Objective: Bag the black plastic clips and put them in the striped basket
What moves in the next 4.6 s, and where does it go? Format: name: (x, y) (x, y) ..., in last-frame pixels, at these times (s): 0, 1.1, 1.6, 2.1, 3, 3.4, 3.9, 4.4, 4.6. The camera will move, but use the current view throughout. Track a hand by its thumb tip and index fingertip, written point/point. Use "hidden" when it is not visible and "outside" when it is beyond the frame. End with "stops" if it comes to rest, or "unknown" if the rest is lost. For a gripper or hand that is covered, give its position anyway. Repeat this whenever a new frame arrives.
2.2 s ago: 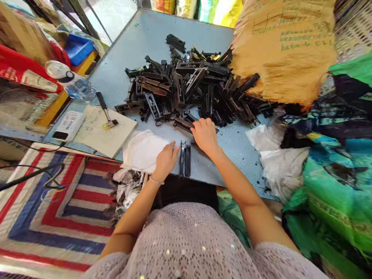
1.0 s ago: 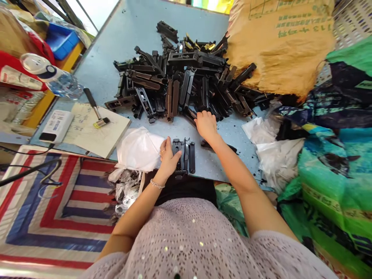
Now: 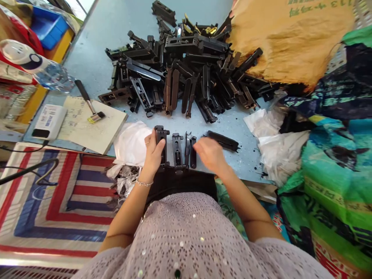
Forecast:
black plastic clip pair: (191, 151) (214, 150) stops
black plastic clip pair: (161, 145) (184, 154) (184, 154) (184, 154) (184, 154) (184, 153) (189, 147) stops
black plastic clip pair: (174, 90) (181, 101) (167, 142) (167, 153) (165, 154) (155, 153) (160, 155) (159, 150) (154, 147)
left hand: (164, 139)/(159, 131) (167, 136)/(164, 126) (171, 139)/(175, 136) (168, 145)/(169, 135) (168, 141)/(172, 141) (159, 141)/(162, 140) (161, 142)/(163, 138) unknown
right hand: (195, 147)/(196, 150) (185, 117)/(186, 119) (177, 125)/(182, 130) (188, 124)/(186, 122) (173, 133)/(179, 135) (181, 160)/(182, 158) (180, 165)/(179, 148) (161, 168)/(163, 150) (160, 159)/(162, 141)

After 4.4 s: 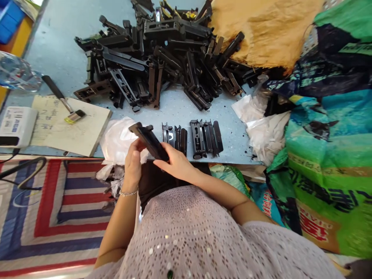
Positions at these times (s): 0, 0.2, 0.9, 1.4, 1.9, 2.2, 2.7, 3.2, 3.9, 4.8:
black plastic clip pair: (149, 142) (144, 139) (163, 146) (151, 162) (151, 162) (151, 162) (151, 162) (151, 162) (148, 126) (144, 132)
clear plastic bag: hidden hidden (128, 142) (105, 154) (119, 143) (123, 142) (141, 148) (130, 147) (117, 142) (146, 128)
right hand: (155, 163)/(155, 145) (152, 153)/(152, 136) (172, 144)/(162, 142) (136, 151)/(128, 142) (133, 138)/(134, 130) (139, 139)/(138, 130) (143, 137)/(138, 126) (137, 141)/(141, 143) (166, 137)/(155, 128) (154, 135)/(154, 123)

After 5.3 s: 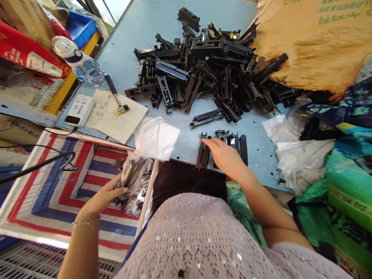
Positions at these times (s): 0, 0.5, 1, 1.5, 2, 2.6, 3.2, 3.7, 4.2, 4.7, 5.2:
black plastic clip pair: (222, 138) (222, 138) (222, 138) (222, 138) (222, 138) (222, 138) (222, 138) (222, 138) (205, 146) (201, 138) (185, 135)
black plastic clip pair: (203, 153) (193, 133) (191, 133) (193, 131) (210, 138) (209, 137) (202, 135) (144, 181) hidden hidden hidden
clear plastic bag: hidden hidden (161, 139) (169, 138) (183, 132) (188, 138) (200, 131) (146, 178) hidden hidden hidden
left hand: (131, 188)/(133, 177) (150, 177)/(144, 185) (188, 164)/(188, 156) (178, 151)/(173, 144) (186, 141)/(186, 144) (177, 137)/(184, 127) (195, 163)/(210, 156) (148, 182)/(158, 168) (154, 199)/(154, 193) (172, 141)/(172, 140) (161, 139)/(165, 138)
right hand: (211, 149)/(199, 141) (197, 148)/(200, 137) (193, 147)/(191, 142) (196, 145)/(193, 140) (211, 151)/(203, 143) (215, 149)/(207, 145) (210, 147)/(202, 137) (215, 154)/(206, 143) (216, 144)/(210, 138) (204, 139)/(206, 140) (190, 139)/(181, 143)

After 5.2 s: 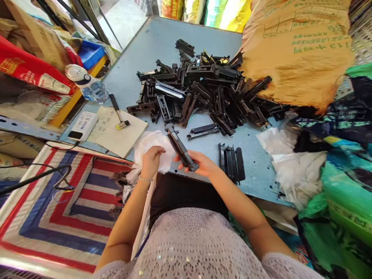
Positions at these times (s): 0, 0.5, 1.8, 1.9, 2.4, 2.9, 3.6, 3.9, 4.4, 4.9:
black plastic clip pair: (229, 162) (229, 162) (223, 159) (216, 163) (191, 151) (173, 142) (181, 164) (190, 158) (170, 156) hidden
black plastic clip pair: (182, 150) (177, 160) hidden hidden hidden hidden hidden hidden hidden hidden
clear plastic bag: hidden hidden (155, 150) (155, 150) (159, 149) (156, 149) (155, 144) (165, 143) (165, 152) hidden
left hand: (160, 152)/(163, 151) (162, 160)/(171, 147) (144, 205)/(143, 203) (151, 202)/(149, 199) (166, 152)/(165, 154) (157, 153)/(158, 150) (161, 159)/(163, 143) (169, 164)/(167, 151) (177, 193)/(185, 180) unknown
right hand: (187, 153)/(179, 157) (180, 159)/(178, 166) (225, 168)/(228, 163) (224, 169)/(224, 165) (191, 159)/(189, 156) (173, 148)/(171, 148) (186, 170)/(178, 161) (186, 164)/(183, 163) (182, 178)/(177, 174) (239, 161)/(233, 156)

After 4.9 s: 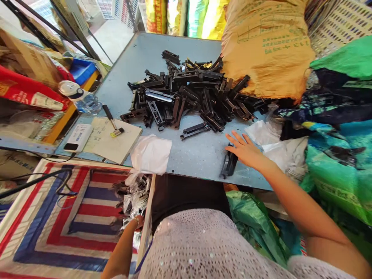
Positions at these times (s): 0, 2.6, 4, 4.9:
black plastic clip: (195, 130) (189, 137) hidden hidden
black plastic clip pair: hidden hidden (190, 141) (191, 155)
right hand: (231, 155)/(225, 151) (197, 145)/(195, 138) (202, 149)/(200, 150) (205, 115)/(213, 111)

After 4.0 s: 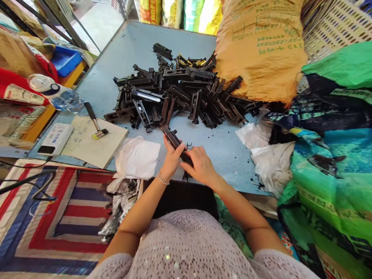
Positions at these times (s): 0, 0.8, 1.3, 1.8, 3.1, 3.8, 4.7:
black plastic clip pair: (177, 146) (180, 159) (182, 164) (180, 152) hidden hidden hidden
black plastic clip: (196, 106) (199, 110) (164, 146) (164, 149) hidden hidden hidden
black plastic clip: hidden hidden hidden hidden (159, 152) (173, 162) (171, 163)
left hand: (181, 146)/(171, 134) (182, 156)/(176, 151) (168, 142)/(169, 134) (161, 143)/(160, 133) (154, 143)/(154, 134) (171, 155)/(166, 145) unknown
right hand: (189, 156)/(188, 156) (194, 118)/(203, 113) (178, 149)/(178, 154) (170, 168)/(177, 170) (164, 173)/(170, 172) (199, 127)/(203, 133) (175, 147)/(178, 150)

